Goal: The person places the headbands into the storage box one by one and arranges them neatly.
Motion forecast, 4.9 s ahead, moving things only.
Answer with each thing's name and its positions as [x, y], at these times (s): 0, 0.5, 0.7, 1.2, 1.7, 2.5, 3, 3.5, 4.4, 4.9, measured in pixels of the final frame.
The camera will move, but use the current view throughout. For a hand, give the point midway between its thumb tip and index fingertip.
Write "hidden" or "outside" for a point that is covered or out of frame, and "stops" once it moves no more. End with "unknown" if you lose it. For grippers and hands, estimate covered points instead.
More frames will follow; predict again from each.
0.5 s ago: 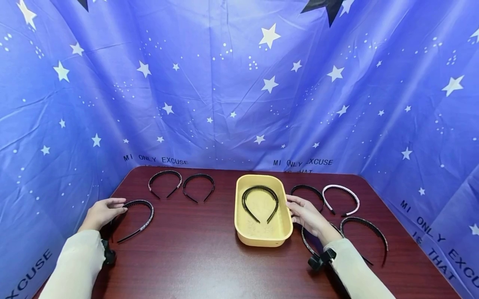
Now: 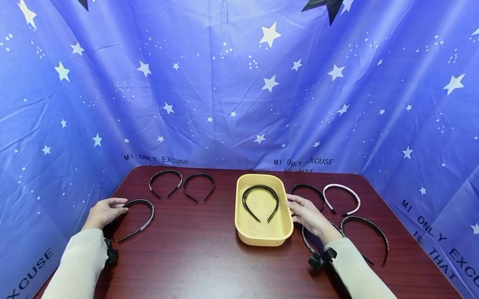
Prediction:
black headband with silver trim: [134, 218] [134, 217] [135, 216] [139, 215] [143, 213] [154, 206] [164, 201] [178, 195] [193, 193] [206, 190]
left hand: [127, 207] [127, 206] [127, 206] [130, 204] [135, 201] [145, 192] [155, 189] [167, 185] [183, 181] [195, 179]

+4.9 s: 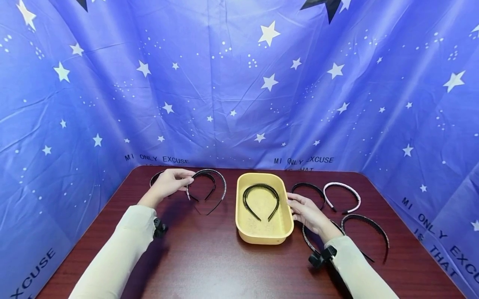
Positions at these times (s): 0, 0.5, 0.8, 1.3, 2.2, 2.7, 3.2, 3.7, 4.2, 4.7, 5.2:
black headband with silver trim: [207, 189] [219, 187] [230, 187] [243, 188] [256, 192] [261, 194] [263, 196] stops
left hand: [195, 178] [209, 176] [220, 175] [232, 175] [247, 179] [252, 181] [256, 183] stops

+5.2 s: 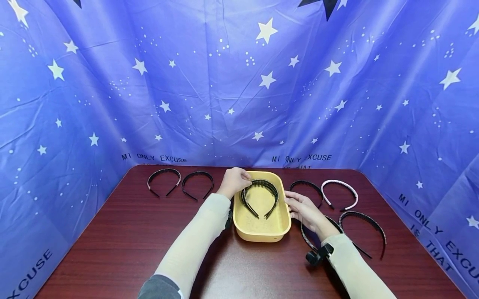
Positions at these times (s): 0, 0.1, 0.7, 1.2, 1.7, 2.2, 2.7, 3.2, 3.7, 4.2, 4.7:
left hand: [254, 182] [254, 182] [253, 178] [242, 174] [229, 174] [210, 173] [192, 177] [187, 183] [186, 185] stops

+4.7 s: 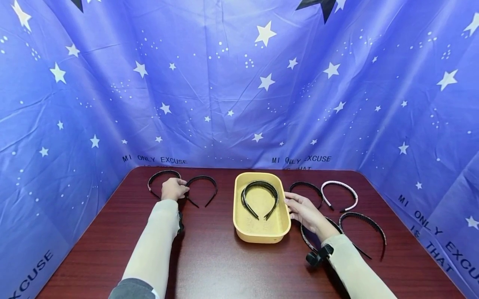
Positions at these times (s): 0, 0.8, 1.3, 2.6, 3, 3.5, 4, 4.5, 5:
black toothed headband: [201, 189] [203, 189] [204, 188] [209, 181] [212, 179] [216, 176] [222, 176] [233, 178] [243, 183]
left hand: [189, 187] [192, 184] [192, 183] [199, 175] [201, 173] [205, 170] [210, 169] [221, 170] [232, 173]

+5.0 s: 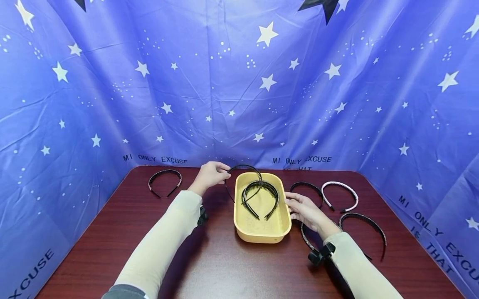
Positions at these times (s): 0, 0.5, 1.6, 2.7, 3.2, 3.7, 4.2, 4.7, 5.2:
black toothed headband: [244, 183] [253, 186] [261, 192] [262, 195] stops
left hand: [233, 173] [242, 176] [252, 180] [252, 183] [253, 183] [253, 182] [250, 177] [241, 172] [225, 172]

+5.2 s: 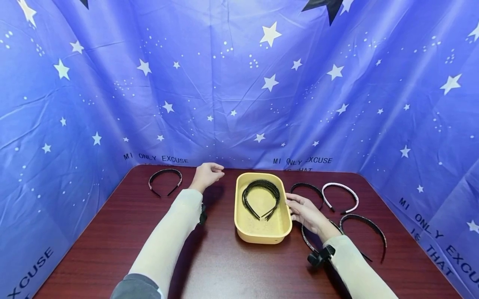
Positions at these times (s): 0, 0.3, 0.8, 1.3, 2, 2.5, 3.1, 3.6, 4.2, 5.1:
left hand: [226, 172] [216, 172] [199, 171] [172, 170] [155, 175] [152, 183] [150, 184] [152, 188] stops

